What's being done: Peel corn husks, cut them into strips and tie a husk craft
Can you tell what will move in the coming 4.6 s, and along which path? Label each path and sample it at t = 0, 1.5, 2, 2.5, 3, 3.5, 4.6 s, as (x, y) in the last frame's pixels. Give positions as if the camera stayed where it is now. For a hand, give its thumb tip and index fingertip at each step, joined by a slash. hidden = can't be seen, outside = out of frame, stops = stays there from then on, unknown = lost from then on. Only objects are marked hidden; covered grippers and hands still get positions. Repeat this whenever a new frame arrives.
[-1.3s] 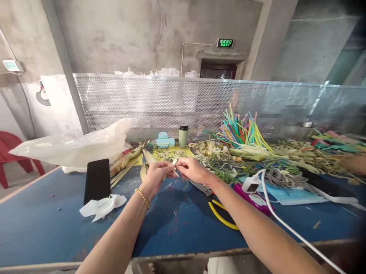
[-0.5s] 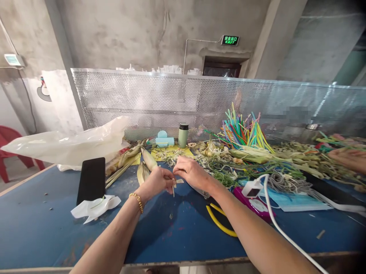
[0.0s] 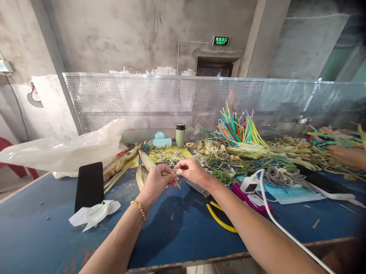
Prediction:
small corn husk craft: (176, 175) (178, 178) (174, 167) (172, 174) (176, 176) (179, 172) (174, 176)
left hand: (178, 174)/(175, 175) (180, 178)/(179, 179) (174, 167)/(173, 169) (172, 169)/(173, 173) (177, 175)/(178, 175) (181, 172)/(176, 172) (175, 176)/(179, 177)

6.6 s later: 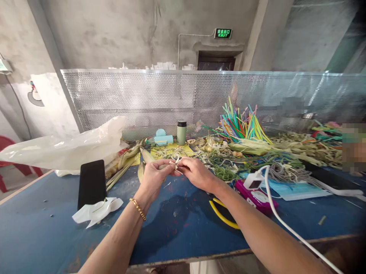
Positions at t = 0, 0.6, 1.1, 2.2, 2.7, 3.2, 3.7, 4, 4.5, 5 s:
small corn husk craft: (176, 164) (179, 172) (177, 166) (174, 169) (183, 178) (176, 168) (174, 169) (180, 177) (179, 183) (176, 179)
left hand: (178, 164)/(176, 164) (179, 176)/(182, 178) (178, 165)/(177, 164) (175, 166)/(171, 166) (186, 178)/(183, 178) (180, 165)/(175, 165) (178, 168)/(177, 169) (185, 176)/(182, 177) (181, 185)/(180, 184) (184, 178)/(179, 179)

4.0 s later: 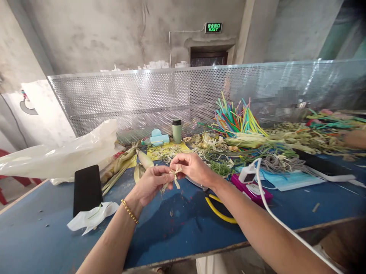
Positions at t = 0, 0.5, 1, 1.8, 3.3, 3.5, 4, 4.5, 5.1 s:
small corn husk craft: (173, 176) (173, 182) (170, 179) (171, 182) (165, 175) (166, 173) (167, 175) stops
left hand: (177, 175)/(176, 176) (175, 184)/(175, 183) (178, 177)/(173, 179) (174, 177)/(174, 178) (170, 165)/(167, 169) (171, 164)/(166, 169) (172, 163)/(170, 170) (178, 171)/(174, 170) (174, 167)/(170, 171)

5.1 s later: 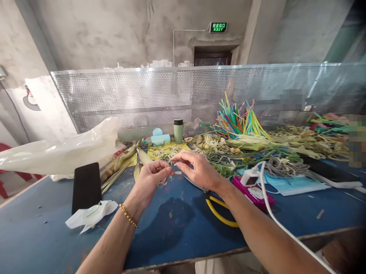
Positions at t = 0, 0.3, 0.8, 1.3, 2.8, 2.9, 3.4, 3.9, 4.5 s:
small corn husk craft: (170, 174) (172, 175) (169, 174) (171, 172) (172, 176) (171, 176) (172, 175) (170, 167) (170, 164)
left hand: (175, 168)/(171, 171) (176, 170)/(173, 173) (174, 168)/(171, 166) (173, 168)/(170, 166) (172, 168)/(175, 166) (172, 168)/(175, 166) (172, 167)/(175, 166) (168, 165)/(169, 170) (165, 167)/(164, 173)
right hand: (177, 164)/(173, 164) (175, 168)/(175, 170) (176, 164)/(172, 164) (175, 171)/(175, 173) (178, 168)/(175, 170) (179, 168)/(176, 169) (178, 166)/(174, 169) (180, 161)/(176, 164) (176, 167)/(177, 171)

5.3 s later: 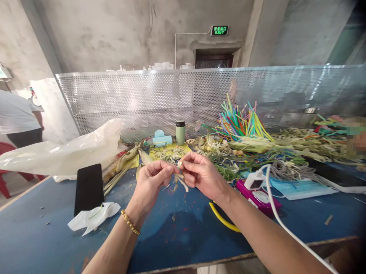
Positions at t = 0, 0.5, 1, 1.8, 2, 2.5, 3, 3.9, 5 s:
small corn husk craft: (178, 176) (176, 176) (176, 182) (177, 181) (178, 181) (177, 181) (176, 185) (175, 177) (176, 170)
left hand: (173, 167)/(176, 173) (172, 165)/(174, 172) (181, 173)/(176, 173) (178, 175)/(176, 177) (178, 175)/(175, 176) (180, 175)/(173, 175) (178, 175)/(171, 175) (172, 172)/(176, 167) (170, 171)/(176, 162)
right hand: (183, 163)/(186, 164) (183, 161)/(188, 163) (179, 167)/(180, 170) (182, 172)/(179, 174) (183, 173)/(181, 176) (183, 175)/(181, 177) (180, 175)/(178, 177) (179, 170)/(177, 170) (189, 164)/(188, 166)

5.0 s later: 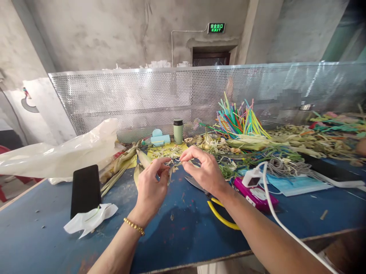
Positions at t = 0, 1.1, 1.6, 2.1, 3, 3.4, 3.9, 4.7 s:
small corn husk craft: (173, 169) (173, 181) (172, 176) (171, 180) (175, 169) (169, 171) (167, 168) (161, 150)
scissors with red and yellow handles: (213, 196) (213, 196) (213, 196) (213, 196) (213, 196) (213, 196) (215, 196) (225, 176)
left hand: (167, 170)/(173, 162) (164, 176)/(174, 177) (170, 164)/(172, 170) (173, 168)/(168, 176) (181, 174)/(179, 166) (174, 171)/(174, 168) (171, 169)/(171, 166) (166, 149)/(167, 148)
right hand: (186, 162)/(185, 165) (177, 172)/(179, 174) (177, 167)/(179, 168) (176, 171)/(178, 173) (181, 159)/(183, 159) (202, 148)/(201, 149) (221, 203)/(212, 195) (216, 170)/(211, 171)

